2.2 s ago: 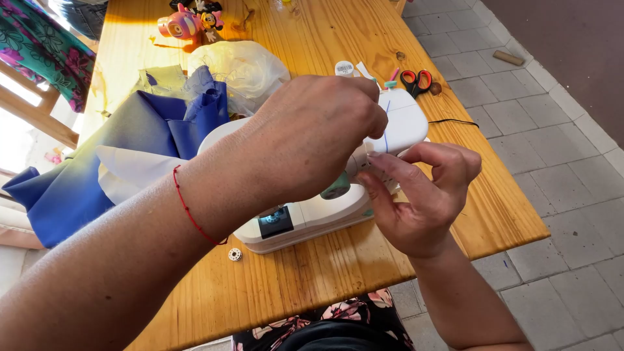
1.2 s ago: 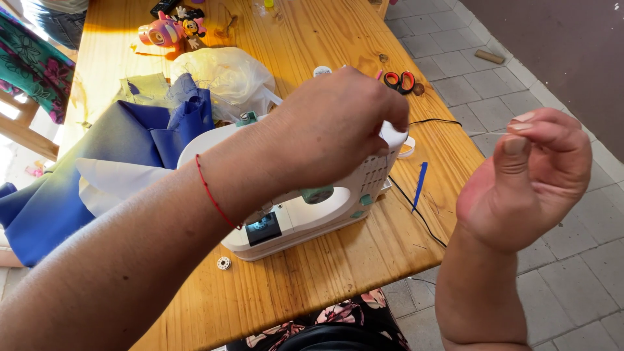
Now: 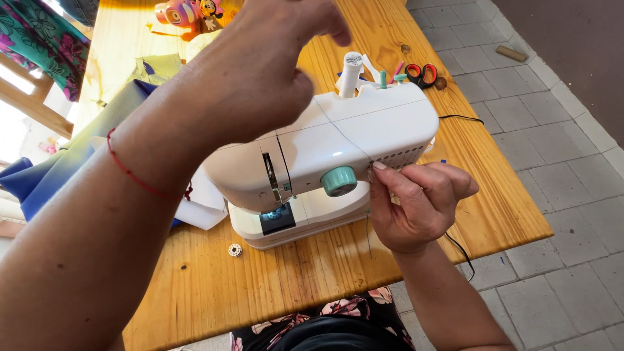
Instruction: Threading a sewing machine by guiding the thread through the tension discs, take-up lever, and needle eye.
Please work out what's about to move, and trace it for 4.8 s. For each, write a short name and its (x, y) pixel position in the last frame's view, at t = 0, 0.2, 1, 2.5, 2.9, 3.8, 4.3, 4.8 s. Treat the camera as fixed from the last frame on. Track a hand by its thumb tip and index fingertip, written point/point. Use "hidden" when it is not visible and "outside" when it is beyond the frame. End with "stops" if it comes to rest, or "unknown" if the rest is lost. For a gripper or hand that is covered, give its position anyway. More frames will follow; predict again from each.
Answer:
white sewing thread: (359, 132) hidden hidden (423, 91) (388, 90) (386, 94) (388, 78) (384, 90)
blue sewing thread: (341, 132) (360, 150) hidden hidden hidden hidden hidden hidden
left hand: (282, 76)/(343, 43) (326, 102)/(388, 122) (368, 154)/(347, 173) (408, 93)/(396, 110) (369, 94)/(409, 91) (371, 96)/(377, 102) (384, 88)/(364, 104) (382, 93)/(377, 94)
right hand: (378, 168)/(381, 169) (378, 167)/(380, 170) (391, 167)/(388, 176) (449, 81)/(442, 92) (408, 97)/(391, 99) (397, 78)/(399, 90) (389, 73)/(392, 85) (382, 84)/(407, 62)

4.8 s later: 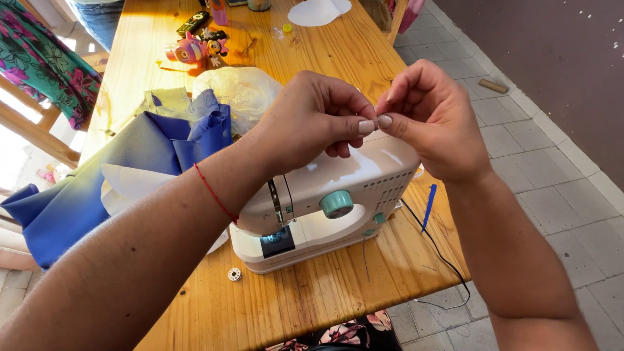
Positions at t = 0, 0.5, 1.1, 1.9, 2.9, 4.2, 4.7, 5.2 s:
white sewing thread: (376, 124) (373, 121) (386, 136) hidden hidden hidden hidden hidden
blue sewing thread: hidden hidden (393, 125) (336, 154) (366, 141) (311, 153) (303, 165) (294, 180)
left hand: (375, 126)/(370, 127) (369, 117)/(365, 122) (358, 125)/(354, 129) (223, 243)/(218, 249) (271, 231)/(271, 246) (278, 305)/(290, 290) (289, 305)/(305, 311) (278, 329)/(295, 330)
right hand: (374, 119)/(395, 101) (373, 117)/(382, 117) (429, 116)/(433, 119) unknown

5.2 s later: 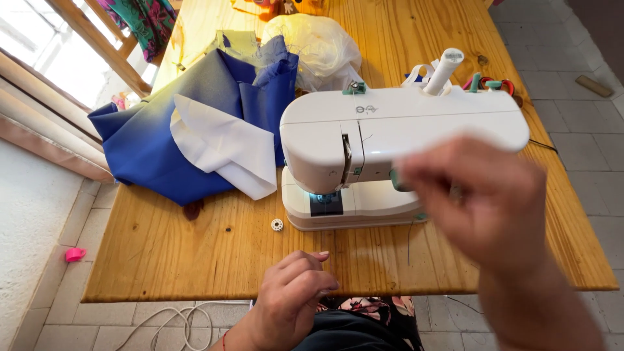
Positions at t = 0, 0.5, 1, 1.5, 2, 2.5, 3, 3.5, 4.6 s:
blue sewing thread: (369, 137) hidden hidden hidden hidden hidden hidden hidden (355, 325)
left hand: (319, 281)/(333, 288) (312, 280)/(332, 285) (311, 275)/(327, 286) (313, 264)/(330, 265) (323, 257)/(333, 261) (336, 288)/(346, 293) (356, 329)/(354, 344) (357, 335)/(360, 342) (328, 299)/(351, 295)
right hand: (394, 174)/(395, 170) (375, 86)/(382, 93) (384, 74)/(385, 82) (370, 92)/(372, 103) (352, 29)/(353, 48) (420, 55)/(423, 72) (412, 165)/(405, 169) (346, 249)/(337, 245) (345, 248)/(335, 252)

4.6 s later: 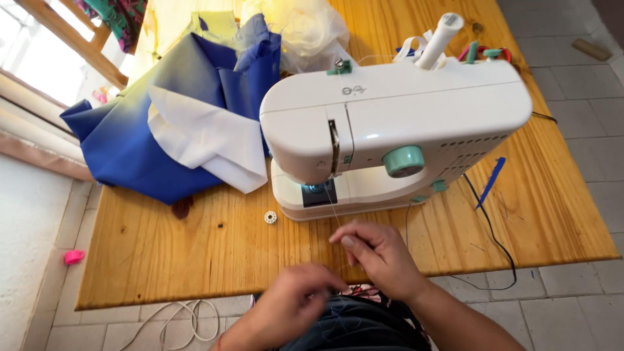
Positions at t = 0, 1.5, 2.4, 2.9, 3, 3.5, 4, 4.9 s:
white sewing thread: (378, 56) (327, 204) (321, 199) (330, 205) (334, 209) (329, 199) (326, 247) (338, 182)
blue sewing thread: (356, 317) (343, 326) (341, 319) (344, 323) (352, 326) (337, 326) stops
left hand: (327, 292)/(350, 287) (335, 254)/(339, 247) (324, 218)/(331, 217) (338, 256)/(340, 253) (348, 272)/(350, 267) (341, 278)/(343, 270) (329, 285)/(329, 276) (276, 219)/(265, 198)
right hand: (342, 238)/(332, 243) (346, 206)/(344, 185) (332, 259)/(327, 261) (358, 234)/(356, 212) (353, 230)/(350, 209) (334, 217)/(335, 209) (332, 210)/(334, 208) (358, 205)/(363, 201)

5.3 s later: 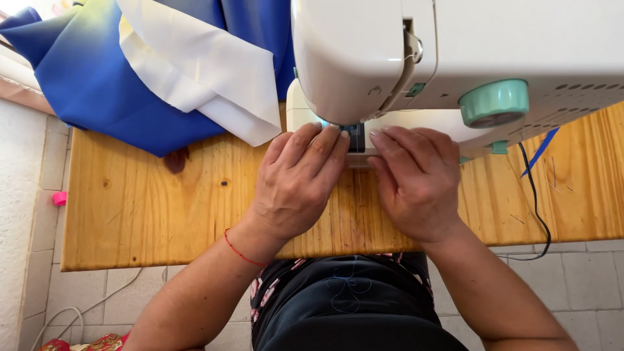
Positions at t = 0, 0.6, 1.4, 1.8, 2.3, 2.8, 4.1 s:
dark translucent bobbin cover: (352, 138) (355, 142) (326, 177) (234, 176) (224, 178) stops
metal bobbin with blue thread: hidden hidden (342, 128) (342, 128) (342, 128) hidden outside
left hand: (340, 151)/(346, 139) (344, 151)/(351, 131) (308, 188)/(319, 176) (227, 187)/(228, 175) (312, 146)/(314, 142) (336, 128)/(328, 137) (339, 197)/(350, 193)
right hand: (374, 153)/(376, 135) (367, 150)/(361, 127) (364, 156)/(361, 129) (385, 138)/(364, 127) (393, 128)/(381, 131) (387, 137)/(359, 124) outside

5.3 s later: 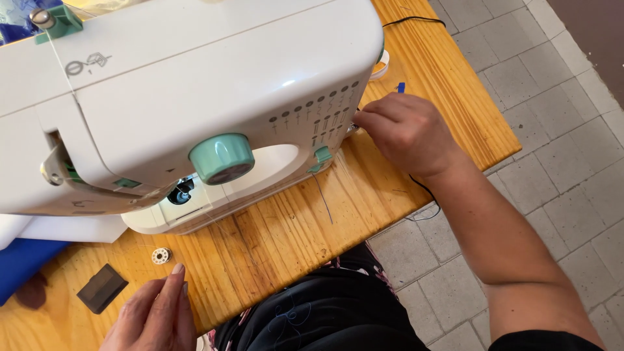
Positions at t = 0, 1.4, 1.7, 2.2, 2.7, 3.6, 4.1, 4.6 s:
metal bobbin with white thread: (161, 255) (161, 255) (161, 255) (161, 255) (161, 255) (161, 282) (184, 285) (176, 280)
left hand: (175, 282)/(177, 268) (153, 292)/(157, 281) (138, 296)/(152, 284) (139, 294)/(144, 286) (140, 282)/(121, 268) (157, 298)/(154, 270) (190, 286)/(172, 277) (180, 287)/(161, 275)
right hand: (363, 112)/(358, 115) (365, 133)/(367, 134) (370, 134)/(369, 121) (365, 133)/(369, 126) unknown

